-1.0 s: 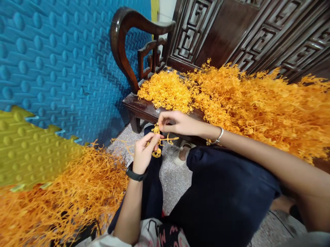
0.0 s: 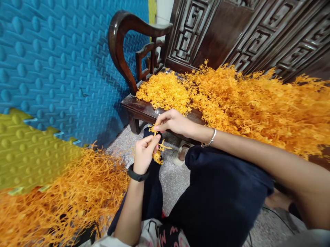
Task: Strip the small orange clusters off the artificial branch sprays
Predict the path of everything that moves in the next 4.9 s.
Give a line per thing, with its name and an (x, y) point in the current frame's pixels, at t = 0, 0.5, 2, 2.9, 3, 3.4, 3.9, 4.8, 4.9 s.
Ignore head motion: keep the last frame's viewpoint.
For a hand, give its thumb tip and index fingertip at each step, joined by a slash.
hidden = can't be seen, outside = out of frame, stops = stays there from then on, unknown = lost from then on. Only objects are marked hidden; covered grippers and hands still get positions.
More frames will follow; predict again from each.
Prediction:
orange artificial branch spray: (158, 149) (155, 151) (149, 141) (152, 155) (153, 147) (152, 150) (149, 143) stops
left hand: (159, 135)/(158, 149) (158, 136)/(157, 150) (142, 131)/(146, 129) (156, 136)/(154, 141) (159, 136)/(156, 142) (157, 135)/(155, 142) (143, 131)/(149, 133) (155, 138)/(147, 133) (155, 139)/(148, 135)
right hand: (154, 130)/(156, 132) (191, 79)/(190, 78) (146, 114)/(149, 122) (153, 126)/(159, 129) (155, 123)/(162, 126) (152, 121)/(160, 124) (180, 77)/(178, 85) (146, 139)/(152, 133) (146, 138)/(152, 135)

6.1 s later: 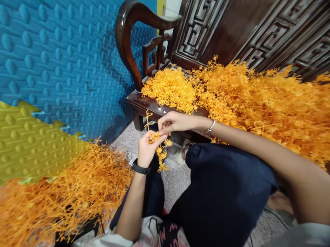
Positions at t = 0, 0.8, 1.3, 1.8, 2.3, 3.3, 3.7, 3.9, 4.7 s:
orange artificial branch spray: (157, 142) (156, 135) (157, 134) (160, 137) (152, 142) (160, 138) (156, 148) (158, 149) (153, 148)
left hand: (166, 137)/(160, 137) (159, 131)/(158, 129) (162, 132)/(158, 129) (167, 132)/(165, 133) (157, 131)/(155, 132) (169, 136)/(161, 131) (162, 132)/(163, 135) (163, 132)/(164, 136) (157, 128)/(157, 132)
right hand: (160, 136)/(163, 135) (195, 81)/(195, 82) (168, 121)/(164, 122) (170, 122)/(176, 125) (196, 79)/(197, 84) (162, 134)/(163, 133) (166, 120)/(167, 119) (169, 117)/(169, 117) (163, 108)/(159, 109)

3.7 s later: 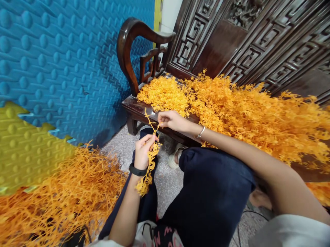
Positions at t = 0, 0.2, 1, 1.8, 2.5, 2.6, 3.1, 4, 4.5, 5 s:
orange artificial branch spray: (152, 152) (153, 153) (148, 152) (144, 159) (152, 139) (152, 137) (159, 144) (150, 140) (160, 145) (163, 145)
left hand: (157, 136)/(158, 140) (158, 136)/(159, 140) (153, 133)/(153, 136) (150, 137)/(149, 143) (150, 134)/(151, 132) (151, 135)/(152, 132) (163, 140)/(160, 139) (160, 142)/(149, 130) (160, 138)/(155, 132) (163, 141)/(162, 139)
right hand: (161, 126)/(162, 125) (164, 123)/(164, 122) (159, 114)/(155, 115) (181, 88)/(180, 87) (169, 106)/(167, 104) (163, 116)/(161, 119) (158, 136)/(161, 137) (178, 106)/(176, 102) (162, 145)/(159, 142) (162, 135)/(164, 134)

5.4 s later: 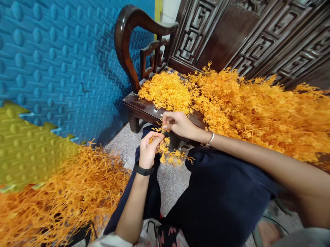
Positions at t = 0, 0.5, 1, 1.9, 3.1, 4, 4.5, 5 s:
orange artificial branch spray: (166, 147) (164, 146) (162, 145) (158, 141) (156, 144) (162, 143) stops
left hand: (164, 136)/(163, 137) (159, 133)/(158, 134) (156, 133)/(155, 135) (153, 134)/(152, 134) (164, 138)/(159, 133) (164, 135)/(162, 135) (162, 131)/(162, 133) (159, 133)/(159, 136)
right hand: (164, 127)/(166, 126) (159, 124)/(162, 123) (155, 123)/(158, 121) (185, 94)/(187, 93) (160, 131)/(160, 130) (159, 127)/(163, 126) (159, 120)/(163, 119) (163, 107)/(166, 109)

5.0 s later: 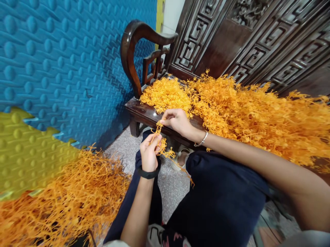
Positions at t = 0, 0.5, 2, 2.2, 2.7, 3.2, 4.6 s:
orange artificial branch spray: (163, 145) (163, 143) (169, 145) (168, 147) (164, 141) (161, 144) (158, 136)
left hand: (162, 138)/(161, 141) (156, 135)/(159, 131) (167, 139)/(168, 138) (167, 140)/(170, 144) (165, 138)/(163, 129) (158, 145)/(158, 132) (160, 139)/(156, 140)
right hand: (166, 113)/(168, 115) (187, 93)/(188, 95) (163, 133)/(164, 134) (171, 117)/(172, 117) (185, 99)/(186, 94) (163, 134)/(161, 136) (164, 141)/(166, 138)

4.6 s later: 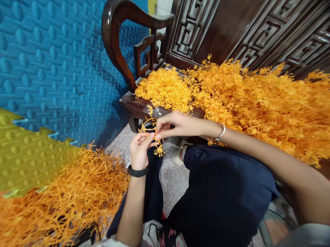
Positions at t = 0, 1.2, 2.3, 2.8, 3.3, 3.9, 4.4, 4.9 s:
orange artificial branch spray: (152, 132) (136, 124) (127, 120) (121, 124) (124, 124) (120, 126) (101, 122) (153, 142)
left hand: (155, 135)/(151, 136) (127, 131)/(127, 133) (140, 134)/(133, 133) (143, 134)/(135, 137) (148, 136)/(139, 138) (145, 136)/(136, 139) (120, 135)/(112, 132) (152, 147)/(152, 135)
right hand: (157, 137)/(160, 133) (182, 83)/(185, 78) (174, 94)/(171, 91) (147, 141)/(155, 144) (157, 148)/(164, 149) (148, 153)/(155, 156) (161, 132)/(161, 134) (186, 90)/(190, 75)

